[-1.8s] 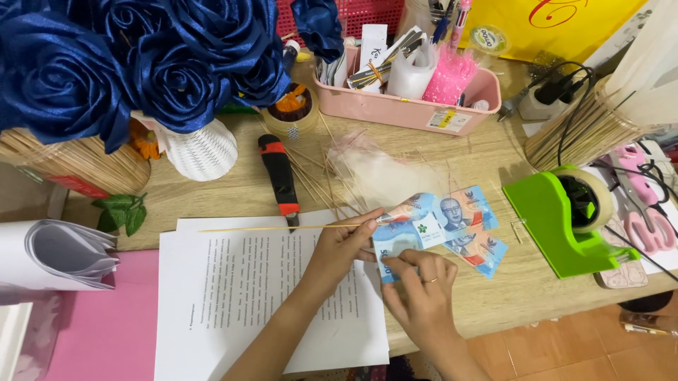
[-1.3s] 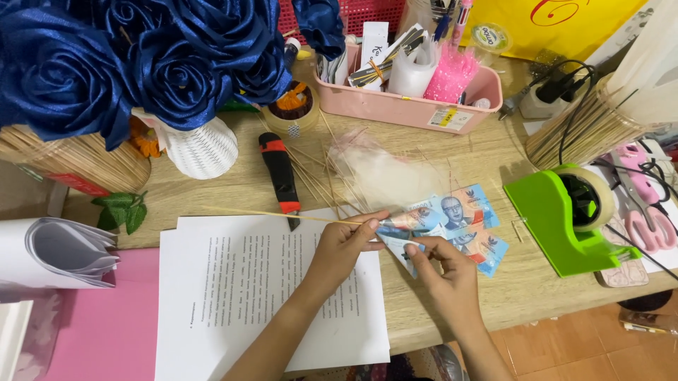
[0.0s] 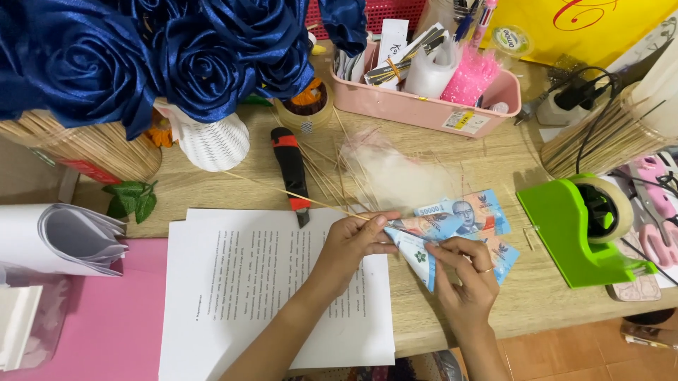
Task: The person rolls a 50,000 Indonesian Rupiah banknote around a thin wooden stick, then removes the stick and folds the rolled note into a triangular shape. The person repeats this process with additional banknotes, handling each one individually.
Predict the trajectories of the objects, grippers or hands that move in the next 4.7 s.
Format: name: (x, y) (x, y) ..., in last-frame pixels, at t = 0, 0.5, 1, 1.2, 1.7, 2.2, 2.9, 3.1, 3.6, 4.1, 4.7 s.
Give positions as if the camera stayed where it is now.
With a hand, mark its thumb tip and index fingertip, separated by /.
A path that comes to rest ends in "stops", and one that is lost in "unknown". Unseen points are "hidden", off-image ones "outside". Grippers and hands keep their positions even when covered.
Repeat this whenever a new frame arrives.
blue 50,000 rupiah banknote: (422, 240) (419, 246) (423, 248) (430, 248) (436, 247) (429, 245) (413, 236) (413, 239) (405, 237) (401, 237) (393, 236)
thin wooden stick: (312, 201) (314, 196) (315, 197) (321, 196) (322, 171) (322, 179) (335, 186) (336, 184) stops
left hand: (386, 218)/(401, 214) (390, 222)/(404, 219) (390, 221)/(407, 220) (393, 222)/(409, 221) (409, 237)/(429, 218) (393, 221)/(416, 217) (384, 215)/(401, 215) (385, 215)/(403, 216) (381, 214)/(396, 215) (377, 212)/(394, 214) (372, 210)/(389, 211)
right hand: (435, 253)/(434, 246) (439, 254)/(423, 249) (430, 264)/(430, 259) (437, 261)/(440, 258) (440, 261)/(447, 266) (428, 265)/(443, 259) (423, 256)/(429, 257) (422, 259)/(427, 262) (424, 262)/(426, 254) (639, 250)/(642, 245) (650, 261)/(652, 270)

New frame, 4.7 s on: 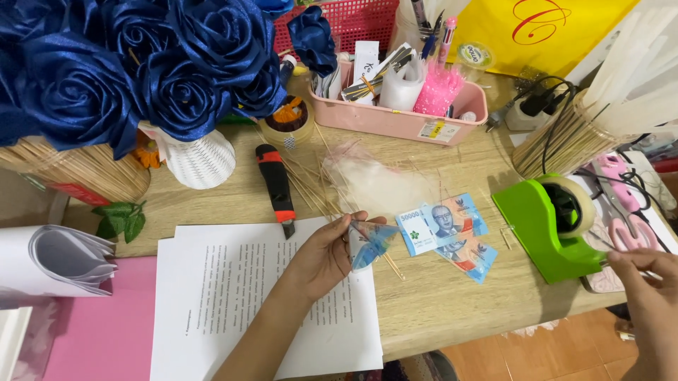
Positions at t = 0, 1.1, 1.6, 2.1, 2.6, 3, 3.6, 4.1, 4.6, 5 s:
blue 50,000 rupiah banknote: (371, 240) (381, 248) (378, 235) (377, 233) (372, 232) (370, 235) (372, 238) (378, 238) (397, 240) (431, 246)
thin wooden stick: (312, 189) (314, 185) (297, 181) (292, 184) (290, 182) (300, 184) (301, 184) (291, 186) (296, 182) (342, 184)
left hand: (350, 217)/(366, 217) (356, 217)/(375, 224) (348, 212)/(366, 211) (344, 209)/(363, 209) (340, 208)/(358, 207) (344, 211)/(360, 212) (343, 212)/(362, 212) (340, 210)/(361, 211) (351, 216)/(357, 191) (362, 229)/(374, 208)
right hand: (611, 251)/(615, 260) (602, 291)/(609, 292) (396, 256)/(395, 262) (394, 245)/(395, 246) (389, 247)/(391, 239) (382, 253)/(385, 246) (385, 254)/(394, 243) (393, 251)/(388, 257) (390, 257)/(396, 243) (431, 256)/(434, 258)

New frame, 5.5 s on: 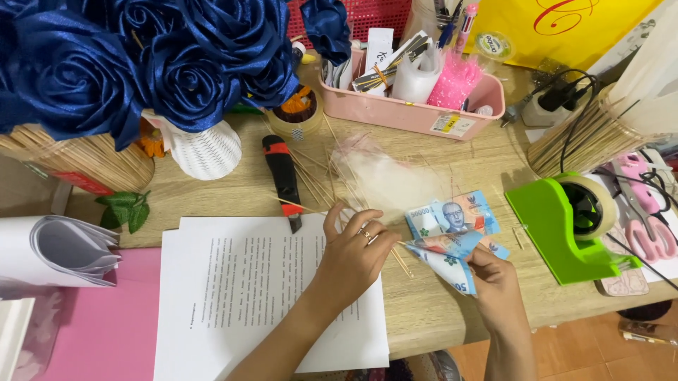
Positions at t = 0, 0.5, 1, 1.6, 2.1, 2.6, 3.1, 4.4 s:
blue 50,000 rupiah banknote: (446, 257) (434, 228) (420, 248) (413, 260) (381, 257) (423, 249) (430, 220) (375, 159)
thin wooden stick: (337, 220) (331, 213) (323, 208) (326, 205) (311, 213) (322, 231) (327, 244) (327, 260)
left hand: (391, 238)/(395, 241) (372, 222)/(381, 226) (356, 219)/(371, 225) (357, 222)/(373, 226) (334, 219)/(350, 218) (368, 233)/(382, 220) (371, 232)/(384, 219) (348, 208)/(348, 197)
right hand: (444, 267)/(441, 254) (482, 256)/(468, 250) (471, 267)/(480, 249) (426, 271)/(433, 263) (474, 264)/(471, 254) (436, 266)/(437, 229) (467, 268)/(477, 214) (648, 288)/(666, 275)

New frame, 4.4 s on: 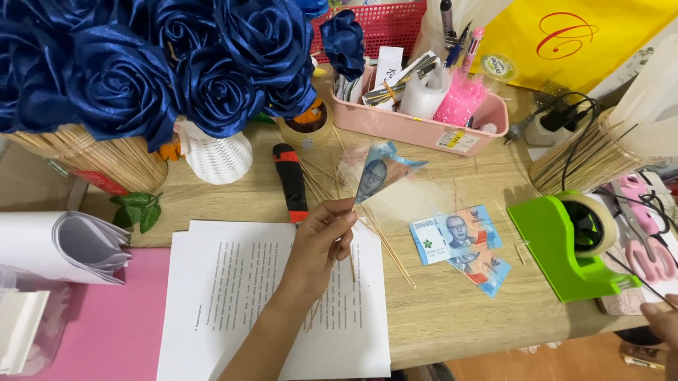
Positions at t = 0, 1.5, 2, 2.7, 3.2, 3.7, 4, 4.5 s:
blue 50,000 rupiah banknote: (381, 169) (399, 185) (397, 185) (399, 184) (405, 189) (404, 193) (412, 192) (416, 207)
thin wooden stick: (332, 265) (325, 251) (320, 255) (322, 256) (324, 259) stops
left hand: (354, 216)/(354, 204) (361, 230)/(372, 215) (359, 229)/(368, 215) (359, 230)/(370, 217) (367, 231)/(369, 229) (359, 235)/(360, 231) (367, 241)/(372, 232) (357, 236)/(364, 226)
right hand: (646, 307)/(664, 294) (408, 251)/(405, 252) (377, 228)/(380, 233) (375, 223)/(382, 237) (373, 228)/(381, 240) (371, 236)/(380, 243) (378, 231)/(384, 244) (371, 234)/(375, 234)

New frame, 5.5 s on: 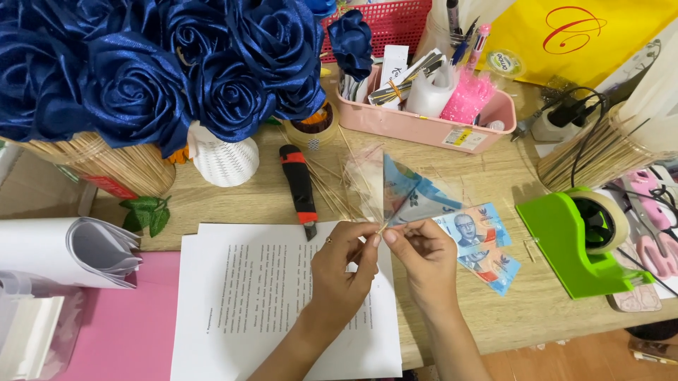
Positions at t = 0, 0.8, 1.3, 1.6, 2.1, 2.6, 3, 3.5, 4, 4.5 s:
blue 50,000 rupiah banknote: (413, 196) (410, 191) (434, 190) (450, 215) (426, 191) (459, 222) (457, 213) (464, 223) (453, 219) (442, 206)
thin wooden stick: (343, 265) (349, 270) (350, 264) (346, 264) (350, 264) (358, 270) (357, 271) (362, 273) (360, 269) (350, 268)
left hand: (375, 240)/(379, 231) (380, 245)/(385, 239) (387, 247)/(384, 244) (383, 246)/(382, 242) (380, 243)/(385, 245) (398, 254)/(388, 258) (392, 251)/(390, 263) (396, 253)/(391, 276) (395, 249)/(388, 276) (388, 243)/(396, 230)
right hand: (387, 233)/(392, 232) (388, 240)/(386, 233) (395, 237)/(402, 235) (394, 238)/(397, 224) (397, 240)/(400, 226) (404, 244)/(408, 242) (403, 242)/(395, 228) (405, 248)/(401, 250) (403, 246)/(394, 242) (392, 246)/(396, 244)

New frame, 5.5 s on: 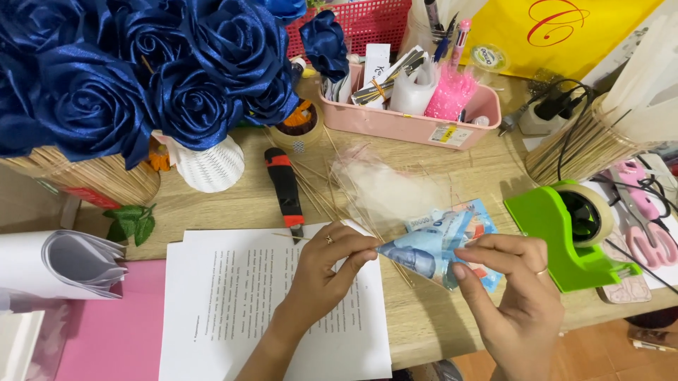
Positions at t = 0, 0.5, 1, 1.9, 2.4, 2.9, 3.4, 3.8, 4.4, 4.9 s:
blue 50,000 rupiah banknote: (426, 249) (424, 256) (424, 234) (420, 236) (420, 248) (419, 248) (421, 257) (425, 262) (419, 255) (415, 267)
thin wooden stick: (323, 241) (321, 239) (312, 239) (306, 239) (303, 236) (304, 237) (312, 239) (327, 237) (319, 234) (316, 231)
left hand: (374, 253)/(382, 246) (372, 251)/(381, 246) (370, 246)/(375, 242) (369, 239)/(374, 241) (372, 245)/(379, 241) (372, 242)/(377, 241) (371, 247)/(381, 239) (374, 248)/(384, 243) (370, 241)/(377, 239) (366, 244)/(380, 244)
right hand: (456, 265)/(461, 253) (449, 271)/(449, 264) (475, 260)/(476, 253) (446, 251)/(444, 252) (441, 261)/(441, 260) (445, 247)/(438, 262) (445, 273)/(448, 250) (449, 271)/(450, 269) (450, 267)/(440, 262) (441, 277)/(429, 266)

